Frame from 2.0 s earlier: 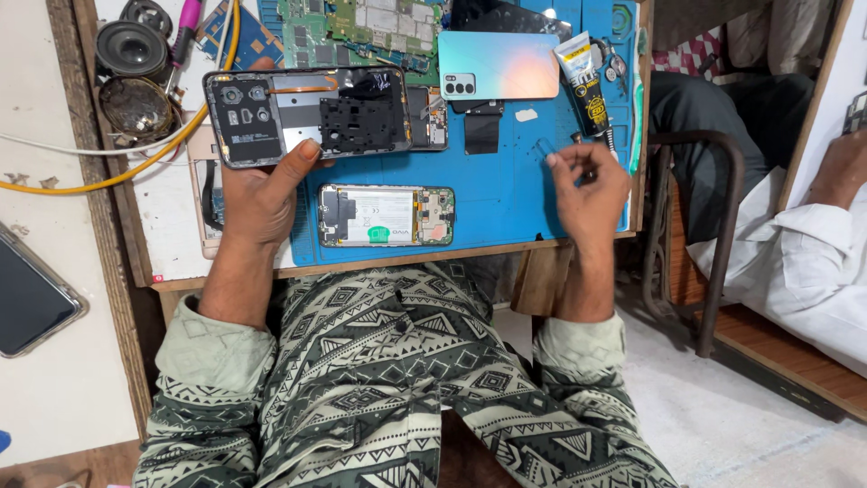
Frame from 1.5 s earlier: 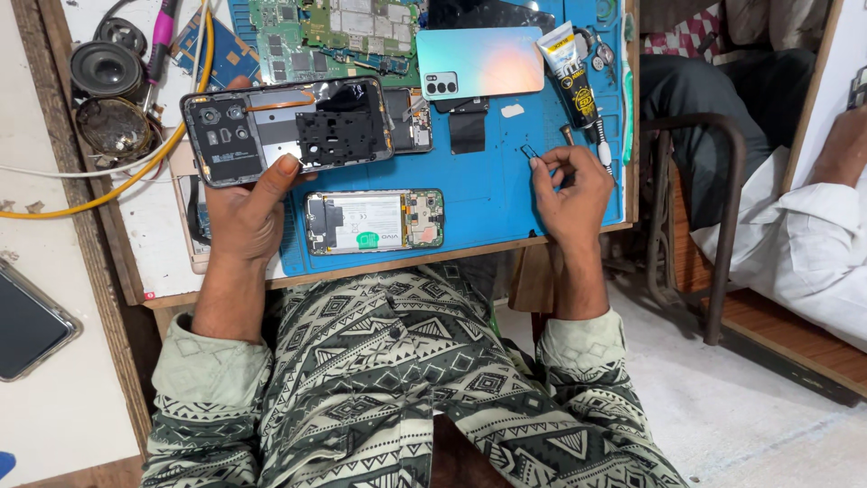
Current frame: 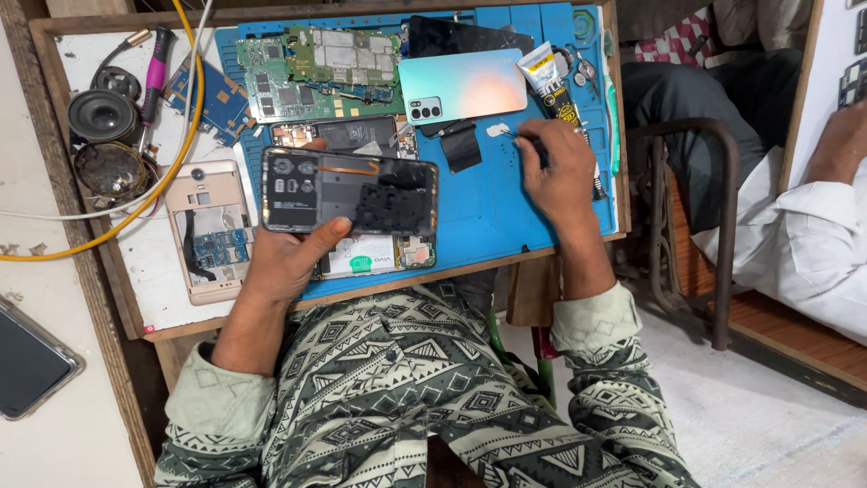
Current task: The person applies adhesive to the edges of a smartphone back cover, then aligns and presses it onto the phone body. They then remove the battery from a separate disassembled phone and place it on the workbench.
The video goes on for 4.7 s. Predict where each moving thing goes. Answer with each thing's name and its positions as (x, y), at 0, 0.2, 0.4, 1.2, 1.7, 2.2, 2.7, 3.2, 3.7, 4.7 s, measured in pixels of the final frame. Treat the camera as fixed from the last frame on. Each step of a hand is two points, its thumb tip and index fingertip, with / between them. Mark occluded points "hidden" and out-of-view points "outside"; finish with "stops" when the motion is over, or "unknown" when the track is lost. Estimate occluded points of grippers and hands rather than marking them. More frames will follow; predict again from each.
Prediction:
black phone back cover: (349, 192) (362, 197) (365, 197) (381, 194) (427, 192) (451, 192) (446, 207) (423, 212) (417, 207) (467, 201)
left hand: (350, 221)/(319, 150) (361, 227)/(333, 153) (364, 226)/(340, 155) (381, 221)/(360, 151) (424, 220)/(417, 185) (441, 222)/(436, 195) (439, 231)/(433, 202) (410, 236)/(404, 205) (405, 229)/(398, 193) (459, 221)/(453, 178)
right hand: (519, 139)/(520, 130) (516, 149)/(502, 134) (520, 158)/(504, 149) (516, 177)/(510, 159) (495, 175)/(489, 162) (499, 184)/(503, 146) (529, 194)/(535, 170) (521, 181)/(500, 160) (534, 188)/(518, 172) (515, 188)/(508, 179)

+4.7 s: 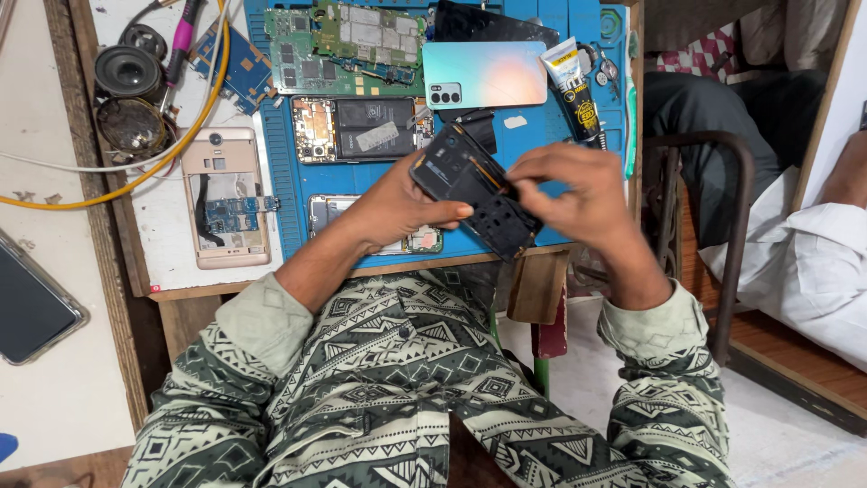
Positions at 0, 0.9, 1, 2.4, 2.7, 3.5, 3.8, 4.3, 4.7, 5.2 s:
black phone back cover: (475, 191) (442, 174) (437, 174) (473, 181) (472, 175) (410, 124) (408, 130) (445, 163) (485, 181) (476, 182)
left hand: (466, 210)/(464, 168) (428, 191)/(422, 138) (423, 191)/(417, 138) (467, 196)/(461, 137) (462, 192)/(455, 132) (397, 149)/(381, 107) (393, 152)/(377, 110) (433, 182)/(422, 125) (470, 194)/(465, 138) (467, 192)/(455, 145)
right hand: (525, 181)/(519, 171) (540, 178)/(543, 165) (535, 178)/(538, 164) (505, 173)/(500, 161) (491, 170)/(494, 158) (501, 211)/(503, 204) (498, 218)/(495, 211) (525, 176)/(530, 173) (550, 165)/(551, 155) (539, 178)/(537, 165)

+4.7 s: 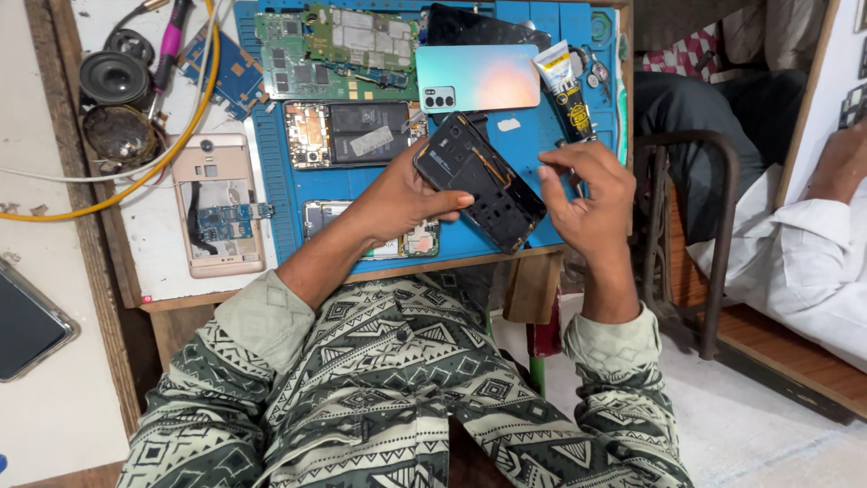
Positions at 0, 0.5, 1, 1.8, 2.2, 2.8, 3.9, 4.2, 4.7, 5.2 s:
black phone back cover: (480, 183) (479, 183) (487, 187) (491, 186) (488, 185) (515, 175) (531, 162) (519, 176) stops
opened phone body with green board: (390, 244) (390, 244) (390, 244) (390, 244) (390, 244) (390, 244) (390, 244) (389, 225) (361, 240) (331, 242)
white phone battery with green tab: (383, 248) (383, 248) (383, 248) (383, 248) (383, 248) (383, 248) (383, 248) (385, 224) (352, 243) (328, 244)
left hand: (466, 197)/(459, 141) (462, 195)/(449, 148) (465, 198)/(452, 141) (469, 196)/(459, 142) (462, 197)/(451, 147) (493, 185)/(480, 136) (467, 207)/(464, 129) (370, 251)/(367, 183) (354, 272)/(351, 211) (363, 257)/(357, 200)
right hand: (545, 168)/(545, 157) (533, 180)/(531, 167) (532, 180)/(530, 172) (517, 174)/(519, 166) (575, 156)/(579, 146) (556, 130)/(559, 117) (550, 159)/(565, 157) (565, 198)/(573, 194) (468, 222)/(476, 209) (419, 256)/(404, 185)

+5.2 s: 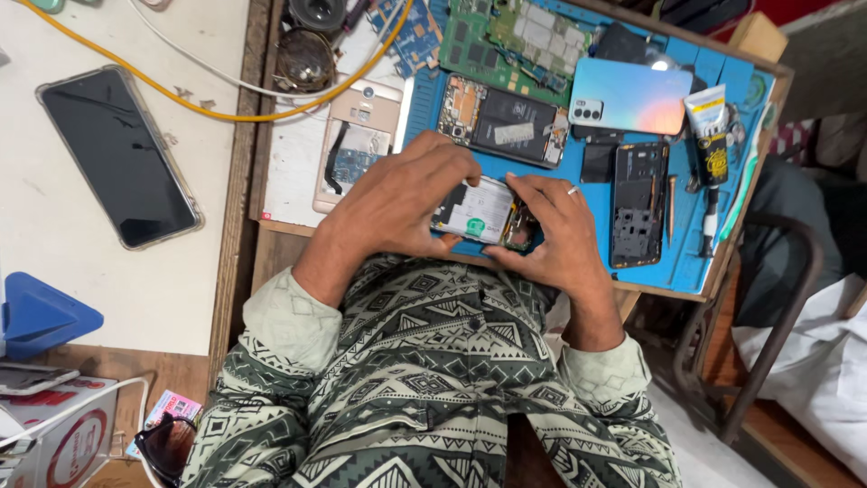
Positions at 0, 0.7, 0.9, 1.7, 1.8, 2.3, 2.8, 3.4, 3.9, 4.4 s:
opened phone body with green board: (474, 211) (491, 194) (487, 166) (486, 171) (485, 172) (480, 167) (481, 158) (476, 159) (471, 153) (473, 152)
white phone battery with green tab: (477, 213) (487, 202) (482, 179) (479, 182) (478, 183) (476, 178) (478, 169) (474, 169) stops
left hand: (451, 235)/(470, 180) (487, 138)/(531, 188) (460, 118)/(526, 147) (467, 122)/(518, 137) (468, 123)/(521, 138) (454, 116)/(516, 137) (451, 116)/(513, 128) (447, 113)/(508, 124) (440, 111)/(503, 120) (441, 109)/(505, 113)
right hand: (493, 251)/(507, 180) (533, 211)/(511, 157) (530, 188)/(569, 137) (519, 164)/(525, 154) (517, 163)/(526, 155) (514, 183)/(528, 173) (496, 186)/(508, 179) (502, 178)/(512, 173) (484, 183)/(506, 177) (496, 179)/(505, 170)

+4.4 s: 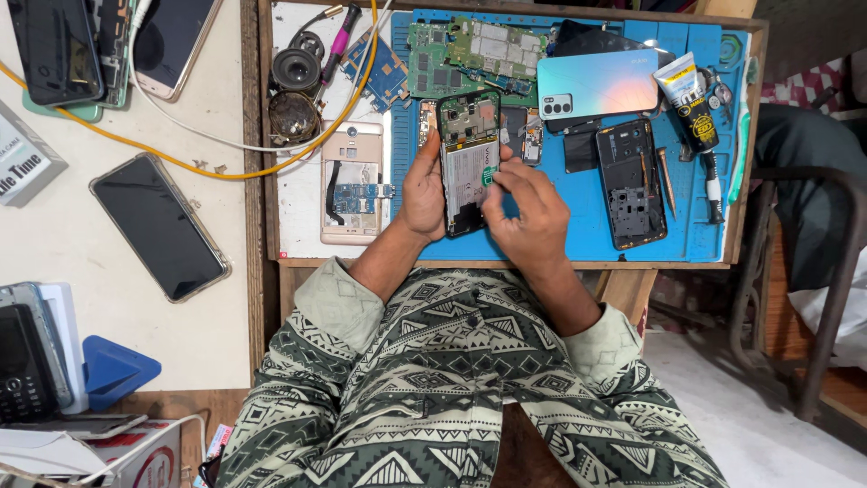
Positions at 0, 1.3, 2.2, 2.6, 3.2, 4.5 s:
opened phone body with green board: (470, 163) (480, 160) (473, 175) (478, 179) (470, 176) (479, 181)
white phone battery with green tab: (471, 174) (481, 172) (478, 188) (480, 188) (473, 189) (481, 195)
left hand: (430, 130)/(490, 121) (438, 135)/(503, 130) (433, 160)/(497, 132) (432, 140)/(509, 132) (412, 126)/(503, 133) (440, 165)/(504, 139)
right hand: (494, 184)/(500, 173) (527, 180)/(530, 171) (509, 180)/(511, 180) (516, 178)/(516, 180) (518, 181)/(514, 182) (491, 196)/(514, 189)

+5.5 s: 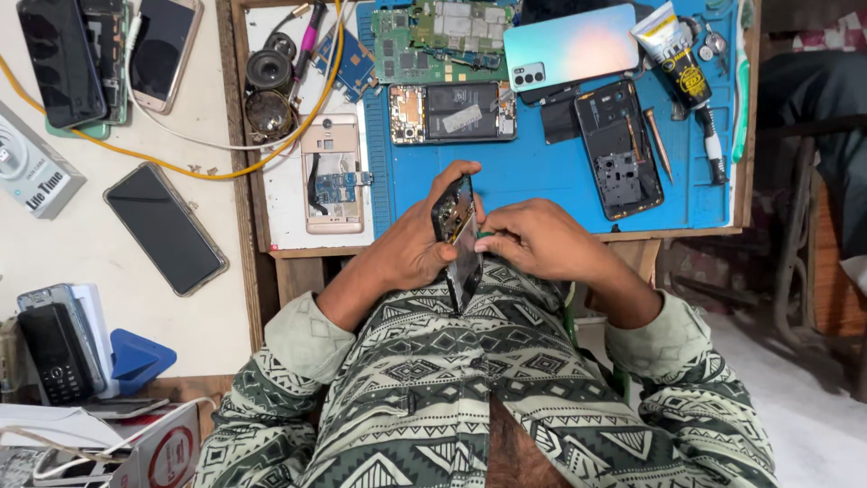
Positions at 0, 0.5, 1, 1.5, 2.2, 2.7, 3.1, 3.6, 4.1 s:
opened phone body with green board: (458, 241) (469, 270) (480, 276) (479, 276) (467, 261) (467, 263) (481, 277) (484, 280) (464, 259)
white phone battery with green tab: (463, 253) (474, 284) (485, 293) (485, 294) (474, 281) (475, 281) (490, 295) (495, 301) (502, 314)
left hand: (446, 251)/(480, 180) (469, 294)/(497, 207) (466, 303)/(512, 222) (467, 295)/(512, 225) (455, 265)/(499, 207) (471, 275)/(497, 206) (497, 309)/(519, 235) (497, 305)/(526, 247) (489, 301)/(510, 227)
right hand: (478, 247)/(483, 237) (498, 277)/(503, 274) (511, 293)/(515, 286) (514, 293)/(519, 287) (505, 297)/(512, 269) (493, 280)/(508, 270) (510, 302)/(520, 294) (517, 313)/(532, 308) (534, 319)/(551, 316)

